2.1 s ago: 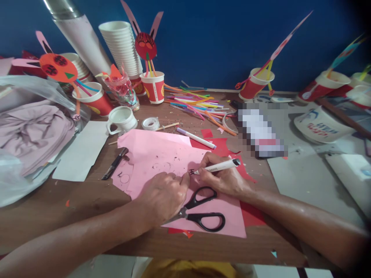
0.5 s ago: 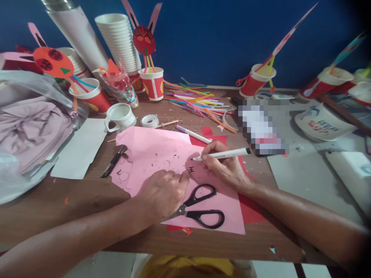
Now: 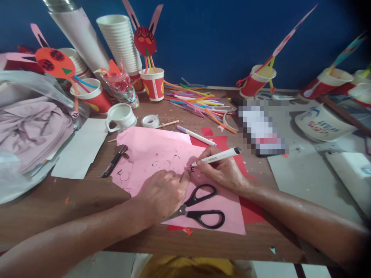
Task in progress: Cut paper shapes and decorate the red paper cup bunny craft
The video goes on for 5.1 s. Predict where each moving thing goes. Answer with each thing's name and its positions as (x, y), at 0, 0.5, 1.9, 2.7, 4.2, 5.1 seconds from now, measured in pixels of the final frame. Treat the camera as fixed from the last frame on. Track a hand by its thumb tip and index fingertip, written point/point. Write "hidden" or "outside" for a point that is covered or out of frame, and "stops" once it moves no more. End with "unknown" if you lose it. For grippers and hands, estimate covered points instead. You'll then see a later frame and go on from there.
white marker pen: (217, 158) (217, 160) (222, 149) (238, 140) (222, 153) (227, 156)
black marker cap: hidden hidden hidden (185, 133) (188, 155) (192, 154)
small pink paper circle with black marks: (191, 169) (191, 169) (192, 170) (196, 177) stops
left hand: (181, 188)/(187, 175) (181, 187)/(186, 177) (183, 184)/(187, 175) (184, 137)/(188, 136) (194, 155)/(192, 166) (201, 160)/(201, 170)
right hand: (199, 163)/(201, 166) (198, 166)/(201, 168) (203, 151)/(204, 149) (230, 135)/(220, 137) (212, 155)/(206, 152) (213, 161)/(207, 156)

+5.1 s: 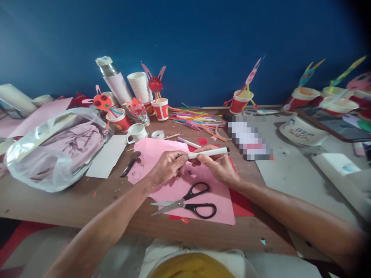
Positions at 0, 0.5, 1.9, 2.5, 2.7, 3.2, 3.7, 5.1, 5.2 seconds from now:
white marker pen: (209, 153) (207, 147) (210, 142) (209, 141) (210, 141) (208, 142) (207, 144) stops
black marker cap: (185, 154) (187, 153) (188, 144) (188, 144) (188, 144) (187, 145) (187, 147) stops
left hand: (190, 156)/(192, 165) (184, 149)/(186, 159) (191, 175)/(194, 170) (189, 173)/(191, 171) (188, 173)/(190, 171) (189, 172)/(191, 171) (188, 173)/(189, 174) stops
right hand: (199, 156)/(195, 154) (201, 147)/(199, 151) (205, 140)/(200, 141) (205, 140)/(200, 142) (205, 140)/(199, 142) (203, 141)/(197, 143) (203, 141)/(197, 144) (201, 144)/(195, 145) (201, 145)/(195, 146)

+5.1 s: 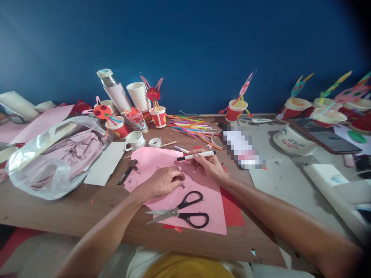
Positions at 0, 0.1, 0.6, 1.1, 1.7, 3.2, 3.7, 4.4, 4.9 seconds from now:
white marker pen: (200, 155) (200, 155) (201, 155) (208, 151) (204, 153) (203, 162) stops
black marker cap: (181, 158) (181, 159) (181, 158) (189, 145) (186, 149) stops
small pink paper circle with black marks: (183, 186) (183, 186) (178, 181) (162, 163) (151, 153) hidden hidden hidden hidden
left hand: (181, 180)/(186, 181) (182, 181)/(186, 183) (176, 176)/(178, 179) (162, 160)/(164, 159) (149, 154)/(154, 154) (133, 184)/(133, 184) (146, 184)/(147, 184) (178, 174)/(182, 178) (181, 177)/(180, 181)
right hand: (196, 155)/(190, 155) (196, 155)/(190, 155) (196, 154)/(191, 155) (203, 148)/(198, 146) (199, 152)/(194, 150) (194, 161)/(190, 158) (193, 161)/(188, 158) stops

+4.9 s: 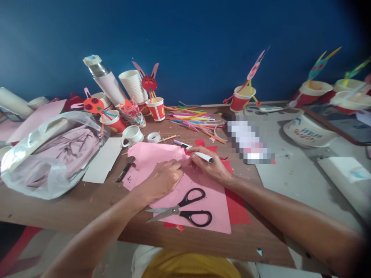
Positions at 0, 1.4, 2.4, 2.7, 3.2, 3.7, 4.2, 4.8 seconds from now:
white marker pen: (202, 156) (206, 152) (208, 171) (214, 179) (215, 185) (214, 160) (211, 156) (205, 158)
black marker cap: (185, 146) (182, 158) (178, 178) (178, 184) (176, 188) hidden hidden hidden
left hand: (181, 174)/(180, 178) (177, 158)/(177, 153) (190, 180)/(184, 187) (188, 188)/(186, 192) (182, 192)/(178, 201) (167, 179)/(174, 182) (172, 200)/(179, 193) (172, 187)/(177, 182)
right hand: (193, 156)/(187, 152) (206, 145)/(192, 154) (183, 176)/(193, 184) (186, 183)/(197, 192) (191, 181)/(195, 194) (197, 152)/(190, 166) (193, 154)/(196, 156) (191, 158)/(190, 155)

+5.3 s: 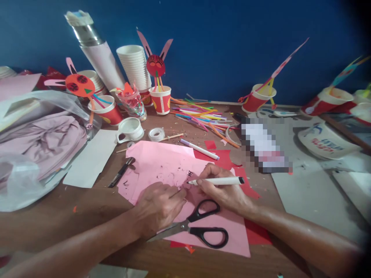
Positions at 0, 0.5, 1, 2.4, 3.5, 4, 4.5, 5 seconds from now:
white marker pen: (218, 181) (216, 185) (215, 186) (217, 186) (217, 186) (219, 187) (210, 208) (210, 203)
right hand: (197, 181)/(203, 183) (194, 184)/(200, 186) (193, 184)/(198, 186) (195, 183)/(200, 186) (198, 184)/(202, 185) (197, 186)/(201, 187) (194, 204)/(190, 195) (196, 195)/(192, 191)

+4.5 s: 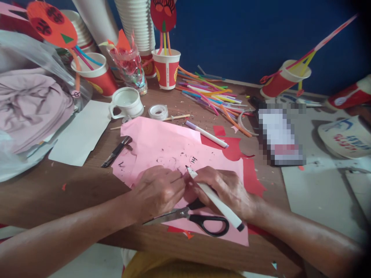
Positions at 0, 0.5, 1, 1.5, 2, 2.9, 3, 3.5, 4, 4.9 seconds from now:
white marker pen: (216, 200) (217, 195) (228, 178) stops
right hand: (197, 193)/(194, 183) (200, 185)/(196, 180) (200, 173)/(207, 176) stops

